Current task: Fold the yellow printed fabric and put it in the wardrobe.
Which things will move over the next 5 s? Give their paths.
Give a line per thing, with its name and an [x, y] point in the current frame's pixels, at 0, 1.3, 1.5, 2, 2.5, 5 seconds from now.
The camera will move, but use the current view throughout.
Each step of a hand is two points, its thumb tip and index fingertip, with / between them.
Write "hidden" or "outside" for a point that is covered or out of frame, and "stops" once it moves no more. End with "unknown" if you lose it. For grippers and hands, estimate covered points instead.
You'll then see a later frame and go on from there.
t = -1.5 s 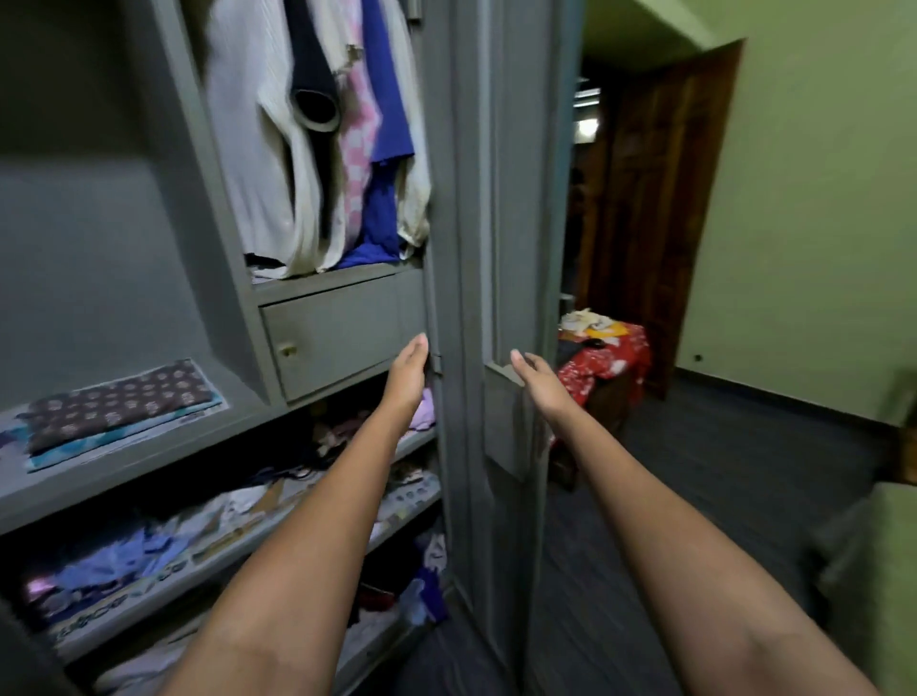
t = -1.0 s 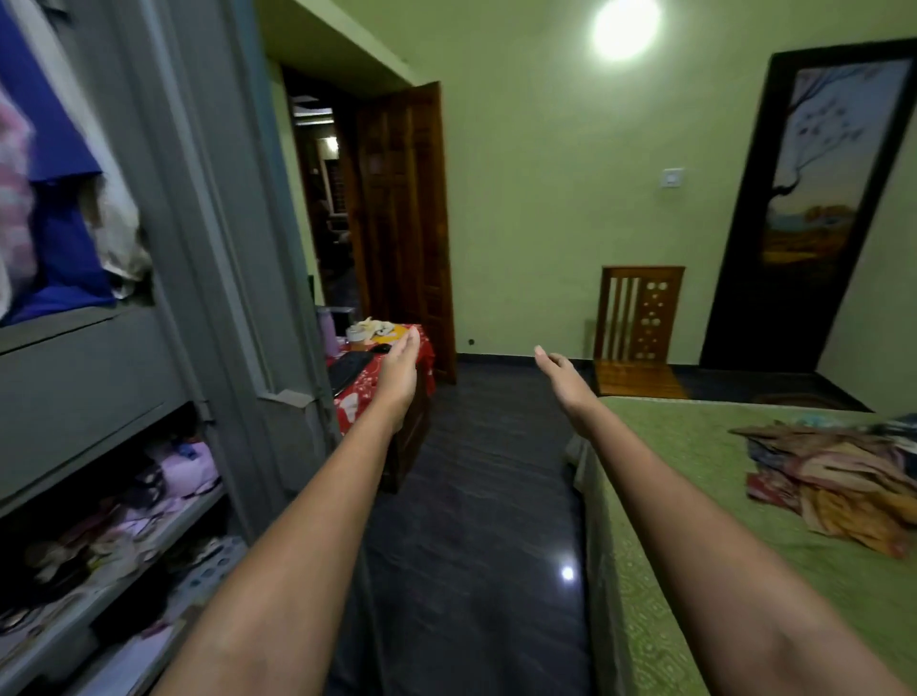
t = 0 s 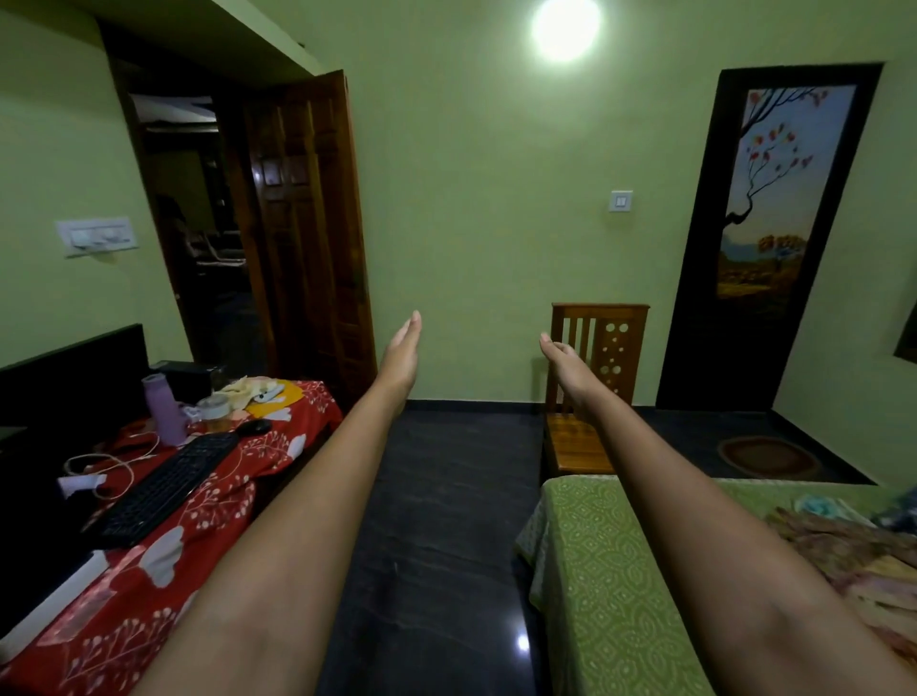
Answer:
yellow printed fabric with red borders: [888, 596] [888, 596] [888, 596] [888, 596] [888, 596] [818, 366]
left hand: [419, 312]/[414, 317] [636, 238]/[641, 244] [695, 234]/[706, 241] [761, 259]/[782, 270] [816, 342]/[827, 355] [786, 276]/[777, 286]
right hand: [538, 333]/[550, 344] [700, 262]/[719, 275] [764, 260]/[788, 274] [806, 291]/[840, 314] [862, 392]/[884, 423] [897, 262]/outside

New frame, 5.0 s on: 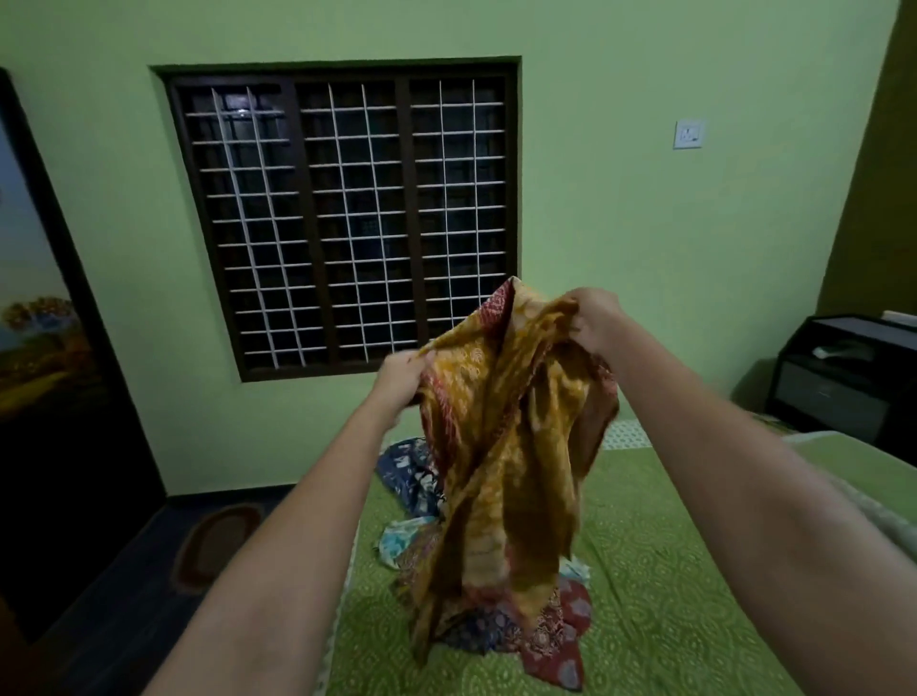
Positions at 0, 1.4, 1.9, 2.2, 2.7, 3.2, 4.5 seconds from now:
yellow printed fabric with red borders: [509, 438] [507, 503] [505, 510] [485, 505] [465, 453] [466, 514] [470, 397]
left hand: [432, 354]/[438, 372] [502, 396]/[501, 406] [488, 333]/[503, 344] [407, 359]/[428, 372] [328, 350]/[337, 360] [341, 419]/[341, 429] [423, 262]/[426, 260]
right hand: [564, 299]/[580, 297] [496, 356]/[496, 341] [571, 494]/[546, 534] [561, 476]/[548, 485] [566, 329]/[564, 340] [579, 394]/[588, 402] [551, 255]/[547, 252]

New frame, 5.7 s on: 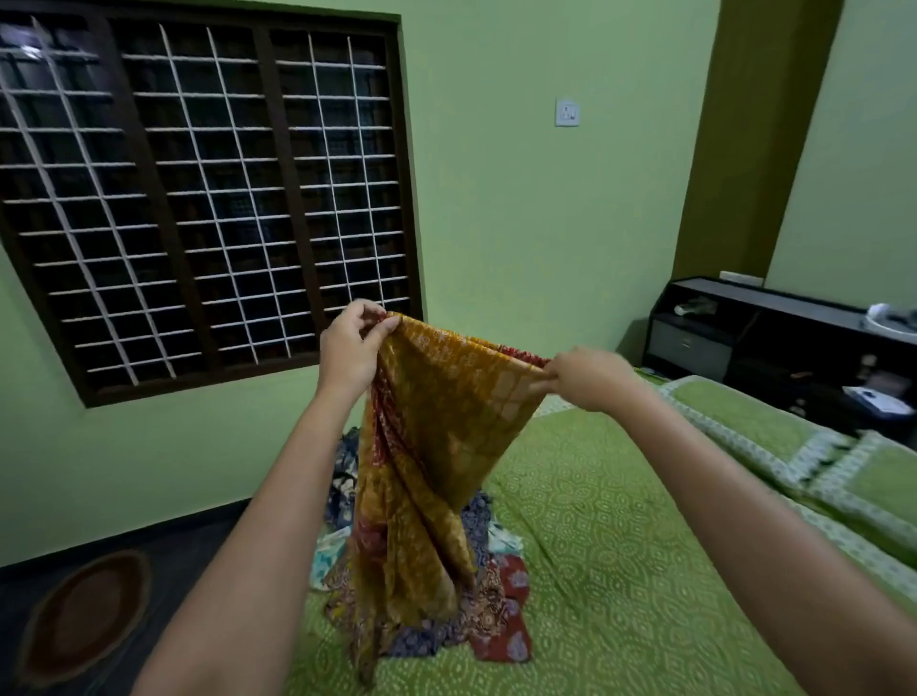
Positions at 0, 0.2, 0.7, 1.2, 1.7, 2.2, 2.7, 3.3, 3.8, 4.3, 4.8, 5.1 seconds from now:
yellow printed fabric with red borders: [430, 452] [493, 477] [709, 575] [877, 656] [718, 508] [647, 446] [625, 561] outside [671, 681] stops
left hand: [398, 324]/[392, 324] [428, 372]/[434, 365] [606, 409]/[600, 396] [748, 462]/[743, 458] [645, 390]/[650, 390] [648, 490]/[646, 475] [646, 675]/[658, 661] outside [647, 592]/[620, 571] [624, 542]/[602, 527] outside [601, 612]/[597, 641]
right hand: [532, 381]/[553, 383] [586, 371]/[599, 373] [838, 397]/[839, 409] outside [762, 374]/[746, 373] [746, 472]/[735, 465] [758, 670]/[748, 659] outside [677, 572]/[674, 549] [652, 521]/[657, 506] outside [673, 606]/[674, 611]

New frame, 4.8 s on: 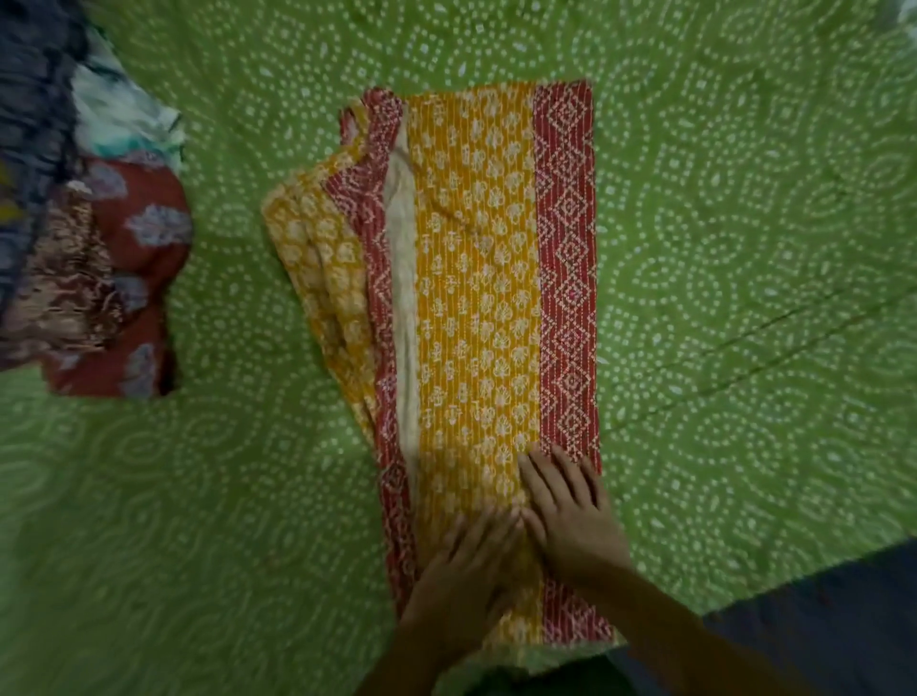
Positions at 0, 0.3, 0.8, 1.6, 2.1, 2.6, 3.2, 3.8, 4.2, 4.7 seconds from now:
yellow printed fabric with red borders: [476, 359] [476, 359] [479, 365] [447, 358] [472, 363] [482, 354] [441, 382] [482, 363] [478, 367] [477, 359]
left hand: [511, 577]/[513, 517] [312, 321]/[324, 348] [161, 320]/[167, 314] [63, 350]/[149, 366] [118, 380]/[121, 383] [146, 403]/[102, 433] [490, 470]/[479, 420] [448, 431]/[411, 364] [410, 502]/[430, 435] [406, 497]/[447, 465]
right hand: [519, 493]/[525, 456] [485, 309]/[495, 303] [316, 353]/[338, 314] [184, 345]/[196, 286] [309, 435]/[247, 367] [364, 375]/[435, 353] [529, 364]/[458, 388] [561, 439]/[565, 438] [560, 375]/[558, 364] [589, 510]/[537, 480]

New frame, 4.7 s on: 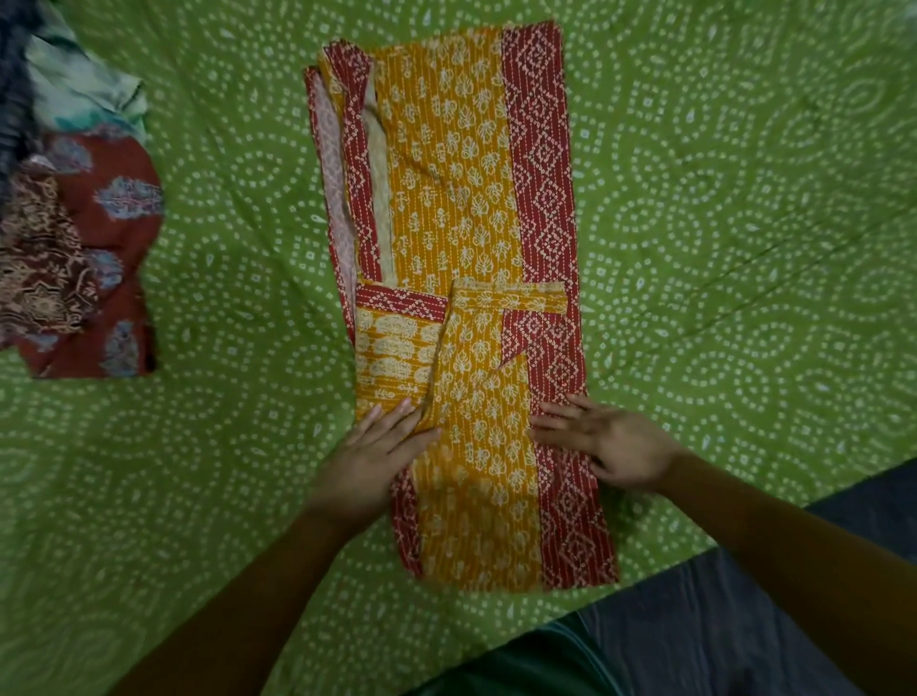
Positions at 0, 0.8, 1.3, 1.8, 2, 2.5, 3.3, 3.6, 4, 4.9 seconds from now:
yellow printed fabric with red borders: [461, 316] [453, 274] [449, 321] [449, 232] [447, 223] [451, 218] [450, 221] [497, 253] outside hidden
left hand: [399, 457]/[438, 423] [373, 403]/[377, 437] [328, 427]/[388, 377] [364, 277]/[366, 287] [370, 247]/[370, 267] [439, 232]/[418, 183] [370, 196]/[328, 231] [366, 193]/[357, 248] outside unknown
right hand: [583, 458]/[529, 432] [562, 388]/[543, 413] [583, 412]/[538, 369] [528, 268]/[525, 277] [521, 256]/[526, 277] [483, 226]/[498, 191] [542, 193]/[554, 218] [625, 177]/[611, 186] outside unknown

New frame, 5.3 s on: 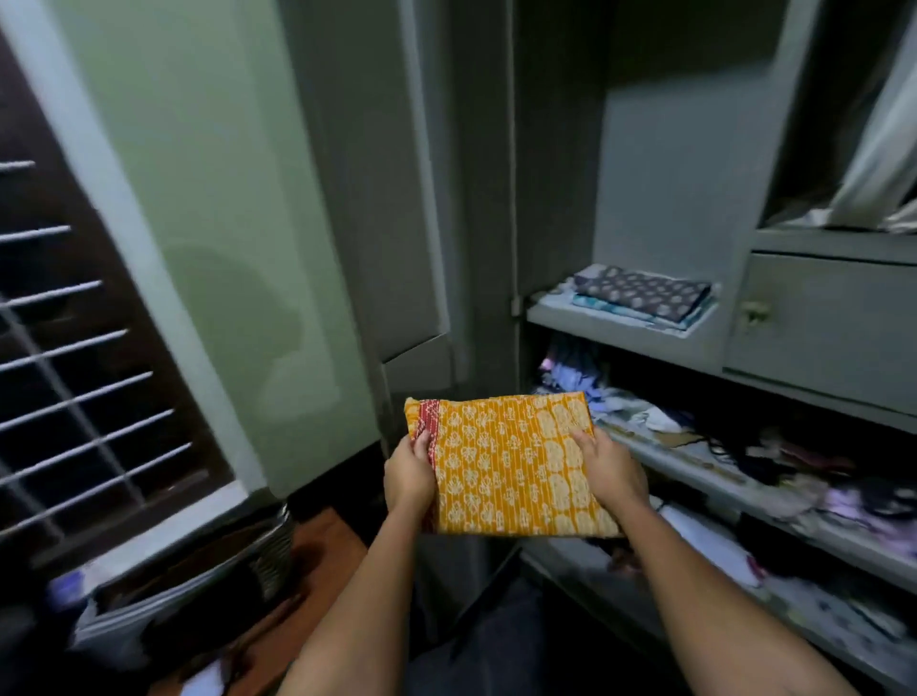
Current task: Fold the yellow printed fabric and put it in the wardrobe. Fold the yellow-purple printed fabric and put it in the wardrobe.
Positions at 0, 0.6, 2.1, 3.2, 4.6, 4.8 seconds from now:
yellow printed fabric with red borders: [507, 465] [602, 340] [630, 283] [630, 283] hidden hidden
left hand: [429, 421]/[434, 431] [544, 297]/[544, 309] [603, 221]/[608, 228] [757, 443]/[818, 480] unknown
right hand: [584, 421]/[586, 434] [665, 320]/[664, 337] [664, 225]/[695, 228] outside unknown

